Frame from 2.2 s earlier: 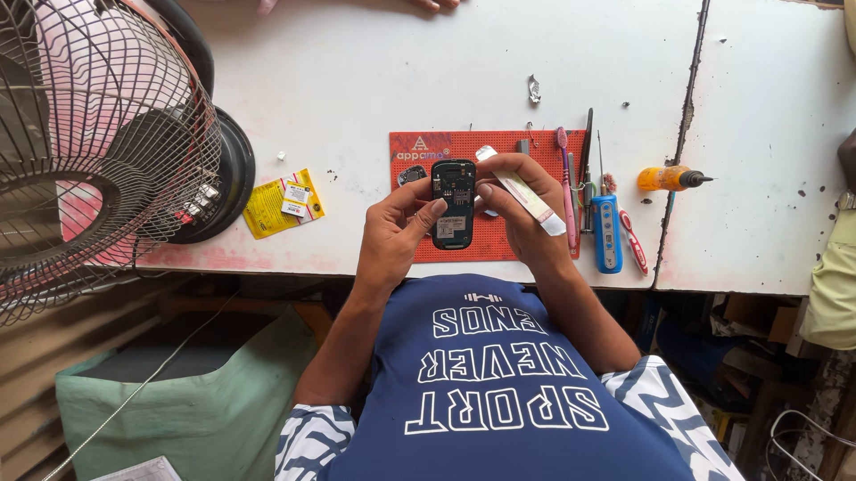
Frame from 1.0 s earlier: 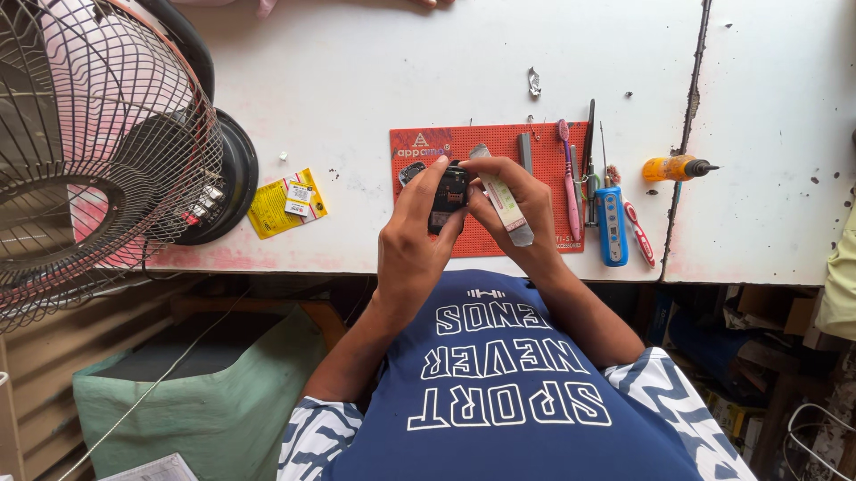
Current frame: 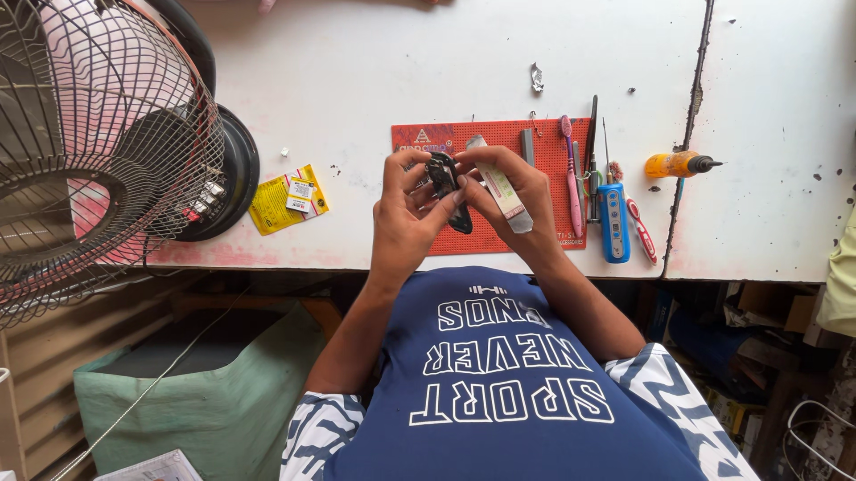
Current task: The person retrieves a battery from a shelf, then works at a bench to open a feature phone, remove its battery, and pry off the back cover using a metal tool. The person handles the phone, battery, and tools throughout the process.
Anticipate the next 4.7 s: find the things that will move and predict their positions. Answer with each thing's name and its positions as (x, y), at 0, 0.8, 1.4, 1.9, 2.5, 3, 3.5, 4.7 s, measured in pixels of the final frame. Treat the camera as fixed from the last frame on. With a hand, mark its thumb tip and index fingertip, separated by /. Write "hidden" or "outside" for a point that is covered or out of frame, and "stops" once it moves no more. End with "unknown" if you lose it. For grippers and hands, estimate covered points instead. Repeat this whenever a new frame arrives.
phone circuit board with screen: (448, 192) (430, 165) (421, 169) (419, 157) (420, 157) (427, 158) (440, 171) (435, 204)
black phone front housing with keypad: (452, 192) (437, 168) (429, 166) (429, 151) (455, 138) (453, 141) (447, 164) (436, 207)
flat metal pry tool: (500, 187) (485, 209) (481, 205) (489, 192) (504, 188) (502, 189) (501, 195) (553, 153)
left hand: (460, 193)/(430, 156) (442, 166)/(410, 136) (427, 167)/(392, 131) (414, 157)/(389, 118) (405, 154)/(389, 111) (431, 151)/(389, 106) (449, 168)/(431, 130) (437, 209)/(431, 195)
right hand: (462, 184)/(458, 159) (459, 203)/(457, 176) (453, 201)/(453, 172) (455, 191)/(450, 160) (476, 172)/(461, 156) (472, 176)/(461, 160) (471, 181)/(453, 172) (536, 196)/(551, 209)

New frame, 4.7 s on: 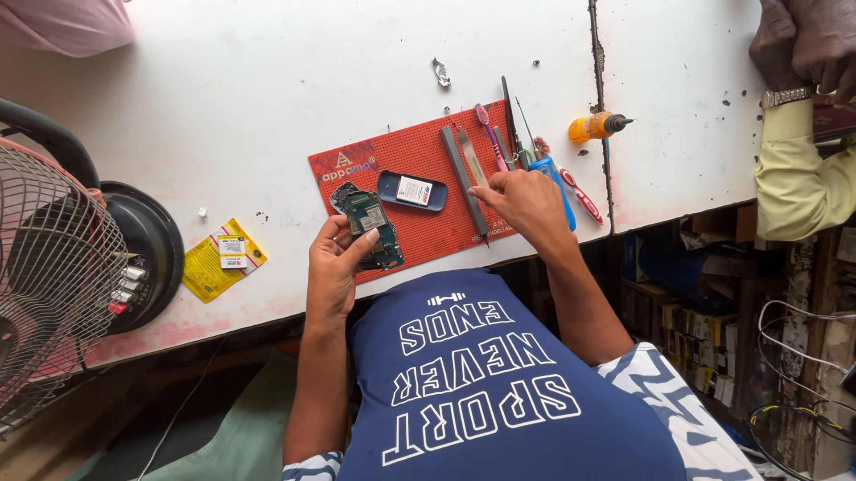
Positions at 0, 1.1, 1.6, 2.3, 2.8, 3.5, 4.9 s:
phone circuit board with screen: (372, 228) (379, 233) (384, 234) (379, 233) (394, 234) (388, 233) (402, 184)
black phone front housing with keypad: (373, 231) (372, 242) (376, 242) (371, 240) (388, 240) (382, 240) (326, 218)
black tweezers: (511, 120) (488, 183) (481, 192) (474, 191) (477, 180) (482, 176) (436, 164)
left hand: (374, 233)/(366, 220) (389, 230)/(380, 194) (393, 231)/(385, 195) (392, 230)/(386, 194) (401, 224)/(407, 195) (402, 230)/(396, 188) (318, 215)/(324, 195)
right hand: (471, 192)/(490, 200) (471, 189)/(477, 170) (461, 200)/(469, 177) (448, 200)/(465, 175) (457, 186)/(467, 167) (463, 183)/(469, 167) (428, 170)/(418, 149)

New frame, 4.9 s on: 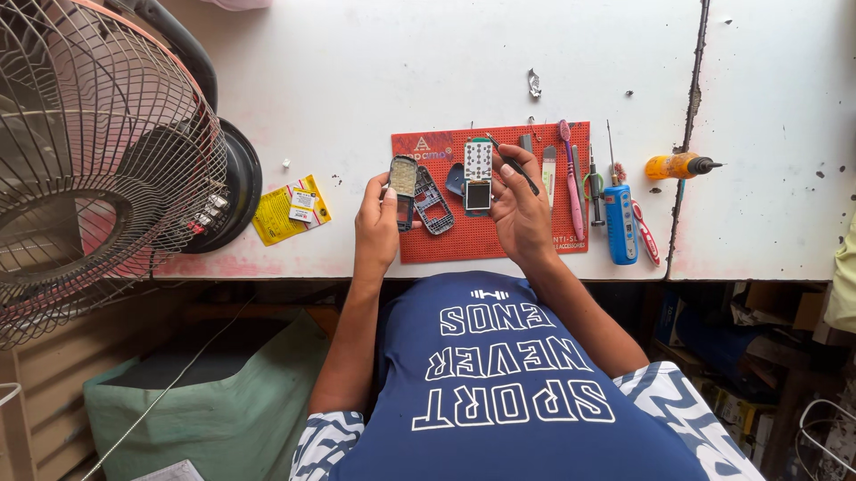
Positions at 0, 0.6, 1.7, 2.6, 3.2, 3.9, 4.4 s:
phone circuit board with screen: (477, 176) (464, 213) (430, 192) (452, 200) (445, 201) (422, 189) (423, 197)
black phone front housing with keypad: (401, 191) (425, 178) (425, 178) (425, 178) (425, 178) (425, 178) hidden
black tweezers: (515, 166) (482, 184) (513, 232) (551, 231) (566, 224) (539, 172) (539, 172)
silver metal tweezers: (578, 168) (578, 168) (578, 168) (578, 168) (578, 168) (578, 168) (595, 154)
left hand: (391, 188)/(400, 172) (431, 199)/(432, 177) (447, 228)/(432, 178) (457, 231)/(453, 194) (453, 233)/(447, 194) (433, 218)/(419, 176) (435, 217)/(420, 177)
right hand: (507, 169)/(501, 148) (471, 193)/(463, 180) (507, 232)/(504, 241) (497, 217)/(505, 204) (515, 213)/(524, 203) (592, 193)/(592, 183) (582, 192)/(592, 167)

